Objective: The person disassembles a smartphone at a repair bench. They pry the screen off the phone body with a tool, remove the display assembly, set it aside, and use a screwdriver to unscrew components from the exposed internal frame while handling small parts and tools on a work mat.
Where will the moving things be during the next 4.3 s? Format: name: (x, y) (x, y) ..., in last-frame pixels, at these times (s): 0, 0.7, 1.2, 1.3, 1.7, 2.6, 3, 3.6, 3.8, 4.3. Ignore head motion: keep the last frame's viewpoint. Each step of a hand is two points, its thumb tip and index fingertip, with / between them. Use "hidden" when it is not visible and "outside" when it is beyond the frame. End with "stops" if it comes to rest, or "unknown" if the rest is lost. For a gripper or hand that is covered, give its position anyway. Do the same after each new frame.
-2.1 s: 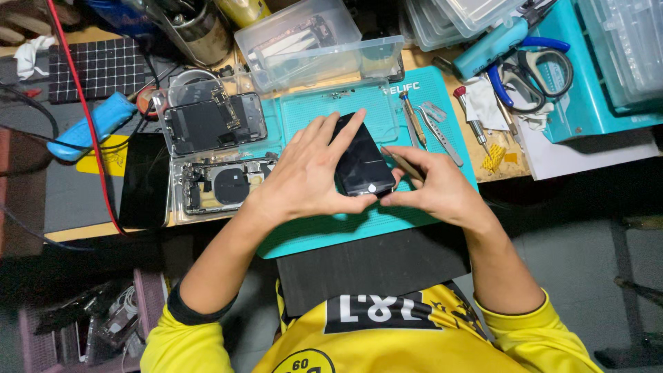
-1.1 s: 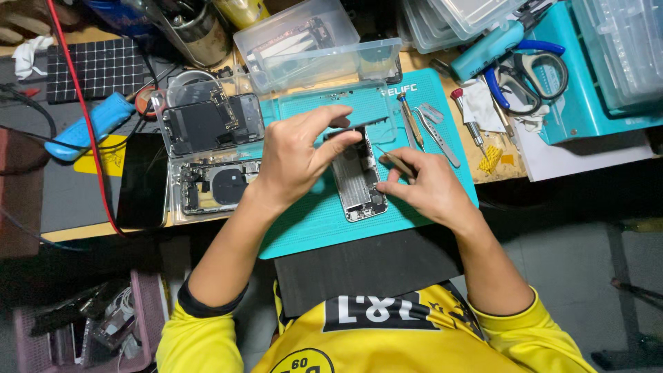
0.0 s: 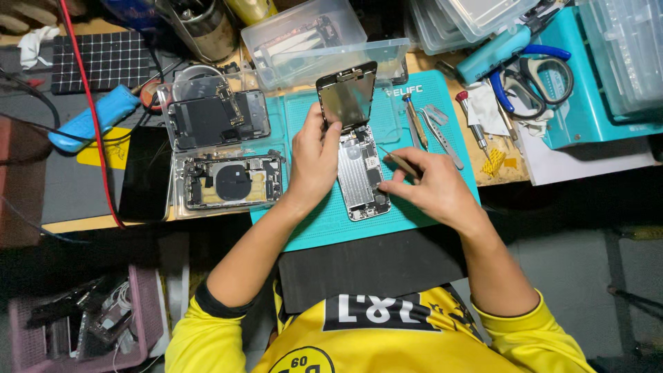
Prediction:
gold precision screwdriver: (404, 166) (441, 129) (458, 132) (449, 108) (426, 131) (421, 152) (421, 152) hidden hidden hidden
curved metal tweezers: (442, 140) hidden hidden hidden hidden (435, 118) (443, 124) (402, 153) (398, 157) (397, 157)
right hand: (384, 185)/(389, 164) (423, 130)/(408, 104) (437, 103)/(412, 129) (426, 100)/(431, 122) (413, 135)/(425, 117) (432, 133)/(444, 126) (436, 125)/(441, 114) (396, 156)/(398, 145) (393, 156)/(394, 147) (393, 157)/(393, 149)

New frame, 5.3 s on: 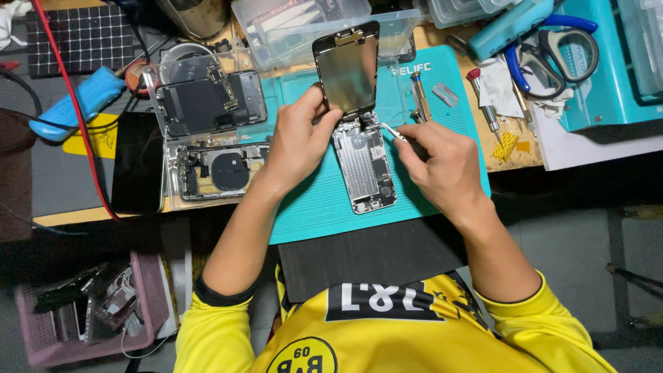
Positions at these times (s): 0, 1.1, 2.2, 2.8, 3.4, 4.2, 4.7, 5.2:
curved metal tweezers: (404, 140) (394, 137) (400, 138) (400, 137) (397, 134) (412, 126) (411, 141) (402, 144)
right hand: (398, 141)/(402, 131) (394, 142)/(398, 135) (396, 139)/(399, 130) (396, 138)/(399, 132) (393, 136)/(396, 130) (407, 130)/(410, 116) (400, 141)/(402, 127) (398, 147)/(397, 137)

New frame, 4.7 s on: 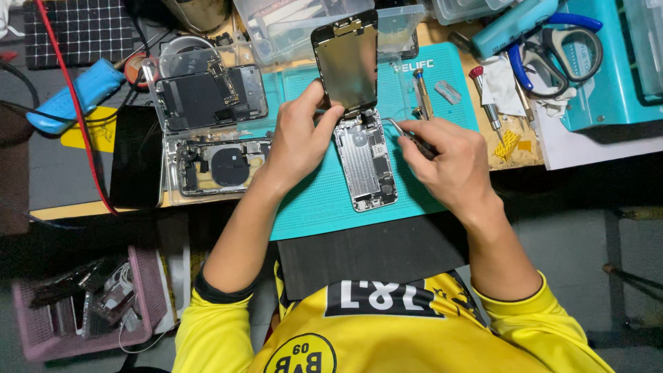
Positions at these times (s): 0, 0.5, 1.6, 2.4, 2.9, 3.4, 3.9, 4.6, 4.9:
curved metal tweezers: (412, 139) (402, 141) (392, 129) (403, 139) (402, 140) (402, 140) (402, 139) (408, 133) (432, 110)
right hand: (402, 138)/(404, 124) (399, 144)/(399, 134) (393, 132)/(394, 119) (397, 138)/(398, 127) (396, 139)/(397, 127) (396, 139)/(398, 127) (397, 138)/(399, 127) (400, 133)/(403, 123) (424, 120)/(431, 103)

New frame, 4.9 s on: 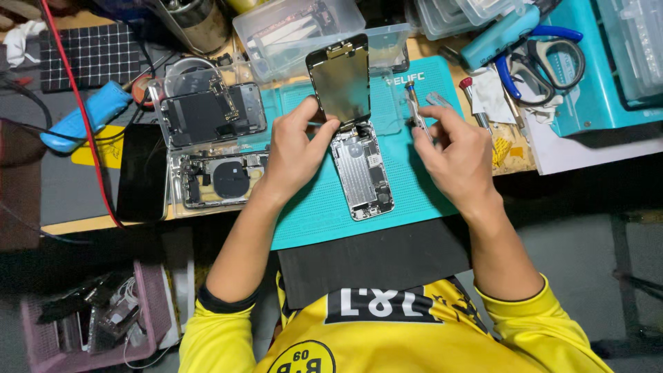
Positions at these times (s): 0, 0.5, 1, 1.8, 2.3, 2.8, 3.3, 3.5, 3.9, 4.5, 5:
phone display assembly: (340, 80) (337, 81) (342, 80) (326, 112) (365, 130) (401, 94) (364, 89) (359, 80) (348, 98) (342, 103) (334, 105)
silver phone body: (362, 171) (362, 171) (362, 171) (362, 171) (362, 171) (362, 171) (362, 171) (362, 171) (362, 171) (364, 171) (366, 157)
curved metal tweezers: (420, 120) (443, 116) (425, 119) stops
left hand: (336, 120)/(328, 115) (327, 122)/(322, 116) (336, 129)/(332, 118) (350, 160)/(341, 132) (354, 147)/(352, 123) (335, 143)/(323, 119) (337, 142)/(334, 126) (332, 132)/(326, 115) (340, 144)/(334, 123) (339, 140)/(338, 120) (327, 130)/(326, 110)
right hand: (417, 130)/(423, 113) (428, 127)/(435, 110) (419, 133)/(424, 117) (386, 160)/(378, 141) (428, 155)/(424, 121) (461, 93)/(454, 73) (420, 83)/(416, 59) (411, 77)/(411, 50) (387, 86)/(382, 62) (378, 101)/(385, 75) (386, 127)/(380, 111)

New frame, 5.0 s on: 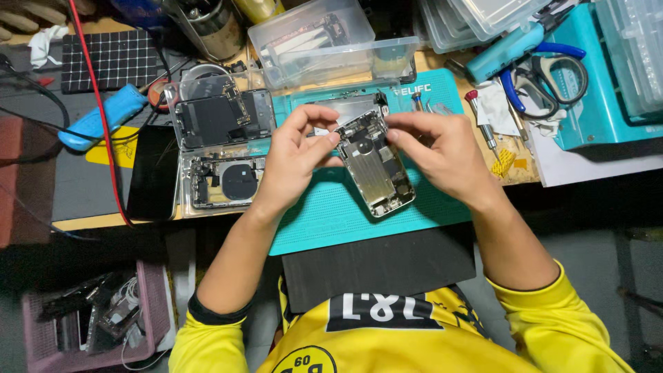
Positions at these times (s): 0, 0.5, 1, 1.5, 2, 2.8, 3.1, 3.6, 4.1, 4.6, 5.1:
silver phone body: (373, 164) (374, 159) (355, 141) (365, 175) (370, 169) stops
gold precision screwdriver: (432, 159) (432, 159) (432, 159) (432, 159) (432, 159) (442, 124) (421, 128) (412, 131) (405, 134) (399, 133) (443, 105)
left hand: (336, 137)/(335, 117) (364, 167)/(369, 140) (350, 148)/(343, 124) (371, 200)/(368, 157) (372, 199)/(377, 160) (372, 197)/(371, 150) (376, 196)/(371, 154) (375, 198)/(368, 160) (376, 199)/(369, 159) (377, 197)/(368, 161) (373, 201)/(367, 168)
right hand: (393, 135)/(388, 120) (397, 150)/(395, 136) (411, 158)/(403, 149) (403, 164)/(394, 159) (466, 130)/(470, 121) (439, 129)/(447, 133) (422, 130)/(424, 119) (412, 135)/(419, 120) (407, 137)/(413, 124) (399, 134)/(406, 122) (446, 101)/(455, 88)

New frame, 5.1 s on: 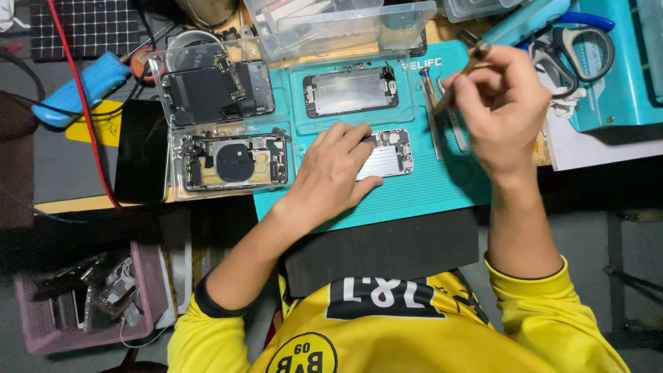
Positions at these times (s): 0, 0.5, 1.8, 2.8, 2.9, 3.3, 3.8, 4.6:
gold precision screwdriver: (458, 81) (440, 101) (399, 115) (391, 119) (393, 117) (392, 115) (397, 111) (387, 120)
left hand: (376, 184)/(370, 149) (380, 186)/(376, 144) (384, 184)/(380, 139) (378, 163)/(373, 141) (377, 161)/(370, 139) (381, 143)/(370, 135) (382, 143)/(374, 135) (379, 158)/(369, 136)
right hand: (458, 77)/(470, 62) (449, 97)/(465, 49) (388, 117)/(392, 92) (390, 126)/(387, 93) (388, 123)/(387, 87) (388, 125)/(386, 87) (395, 119)/(398, 81) (386, 130)/(382, 87)

